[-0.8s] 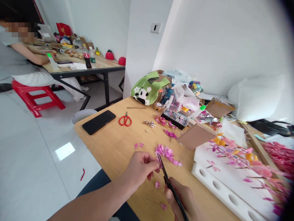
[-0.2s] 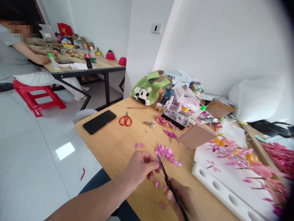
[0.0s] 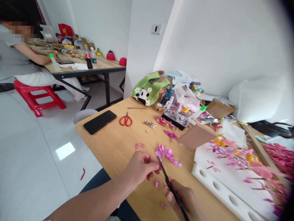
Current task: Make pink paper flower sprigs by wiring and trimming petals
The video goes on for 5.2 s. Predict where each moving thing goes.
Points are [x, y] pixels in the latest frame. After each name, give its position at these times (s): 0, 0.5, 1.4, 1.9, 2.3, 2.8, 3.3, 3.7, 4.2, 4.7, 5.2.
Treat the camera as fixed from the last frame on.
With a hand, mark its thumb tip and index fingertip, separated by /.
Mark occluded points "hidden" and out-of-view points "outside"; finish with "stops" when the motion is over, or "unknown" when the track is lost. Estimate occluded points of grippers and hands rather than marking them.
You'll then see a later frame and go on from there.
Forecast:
black scissors: [169, 183] [170, 185] [191, 178] [186, 177] [193, 178] [185, 190] [187, 180] [185, 177] [187, 176] [196, 178] [190, 176]
small pink petal: [159, 166] [160, 169] [168, 177] [166, 178] [169, 175] [166, 178] [166, 168] [164, 174] [165, 175] [170, 174] [168, 179]
left hand: [160, 165]/[159, 170] [160, 168]/[160, 172] [171, 175]/[169, 181] [169, 175]/[165, 182] [170, 176]/[166, 177] [165, 178]/[163, 184] [169, 171]/[166, 172] [167, 171]/[162, 171] [168, 170]/[164, 177] [171, 169]/[171, 175] [171, 180]/[174, 181]
right hand: [163, 189]/[170, 201] [165, 193]/[172, 205] [167, 176]/[171, 180] [165, 176]/[172, 181] [171, 175]/[175, 178] [167, 182]/[174, 184] [163, 180]/[171, 182] [163, 182]/[171, 182] [165, 177]/[171, 181] [172, 175]/[177, 179] [169, 178]/[174, 181]

